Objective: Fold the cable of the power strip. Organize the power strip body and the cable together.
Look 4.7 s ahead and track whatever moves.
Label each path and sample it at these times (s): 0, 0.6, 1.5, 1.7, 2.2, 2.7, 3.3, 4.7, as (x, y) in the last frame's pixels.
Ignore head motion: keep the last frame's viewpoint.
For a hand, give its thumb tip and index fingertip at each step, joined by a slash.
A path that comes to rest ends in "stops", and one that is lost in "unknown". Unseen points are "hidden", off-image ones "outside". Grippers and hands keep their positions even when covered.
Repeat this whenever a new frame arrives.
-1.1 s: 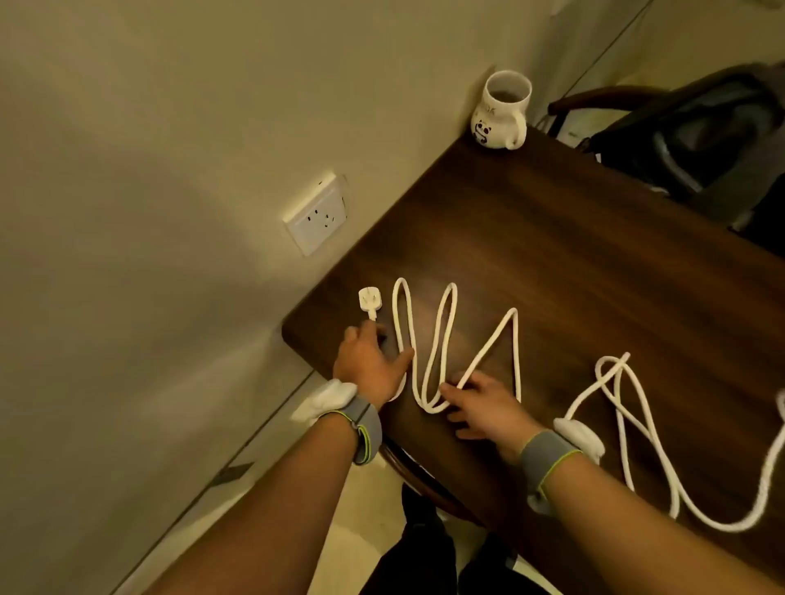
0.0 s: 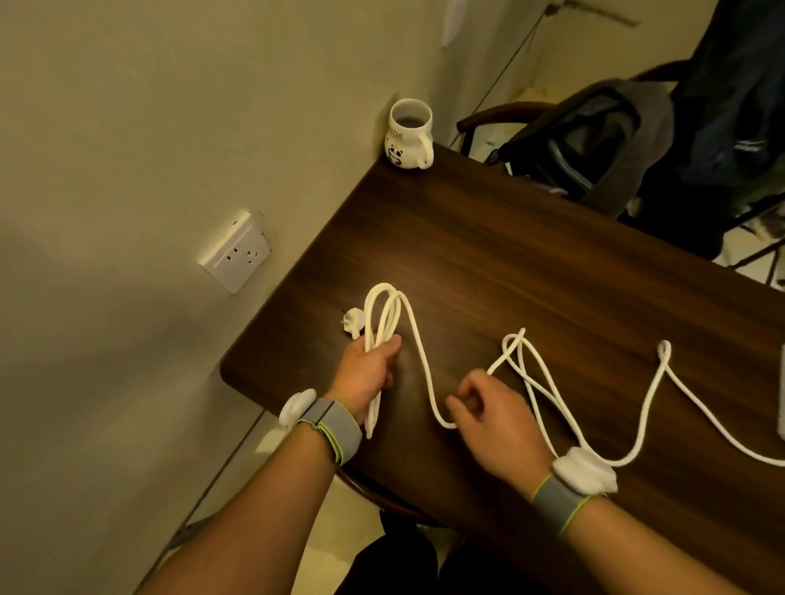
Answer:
white power strip with cable: (505, 356) (531, 361) (597, 420) (595, 382) (544, 369) (663, 384) (634, 358) (522, 384)
left hand: (397, 340)/(398, 347) (454, 347)/(450, 352) (486, 351)/(472, 354) (470, 366)/(455, 351) (466, 364)/(467, 359) (455, 367)/(444, 358) (480, 357)/(467, 361) (525, 341)/(494, 339)
right hand: (444, 396)/(456, 397) (441, 403)/(439, 360) (481, 430)/(472, 379) (503, 425)/(494, 387) (537, 415)/(531, 385) (642, 402)/(690, 388) (611, 383)/(624, 384) (510, 447)/(543, 352)

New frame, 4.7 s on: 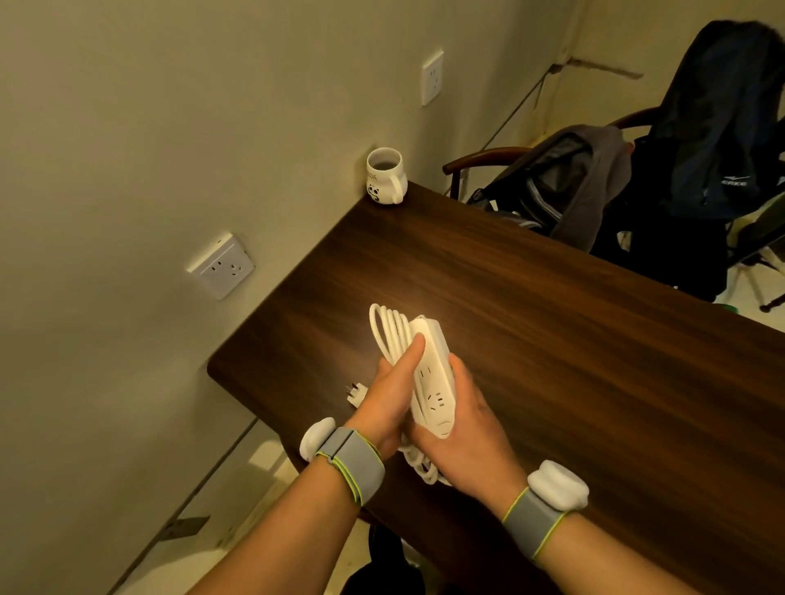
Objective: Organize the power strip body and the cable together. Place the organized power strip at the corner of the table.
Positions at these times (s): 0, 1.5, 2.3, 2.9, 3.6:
white power strip with cable: (427, 374) (463, 390) (388, 278) (370, 248) (362, 238)
left hand: (425, 335)/(418, 340) (494, 409)/(447, 345) (363, 280)/(344, 236) (350, 251)/(342, 215) (339, 242)/(347, 217)
right hand: (404, 425)/(445, 347) (461, 433)/(472, 366) (385, 288)/(407, 271) (368, 254)/(387, 245) (356, 242)/(366, 232)

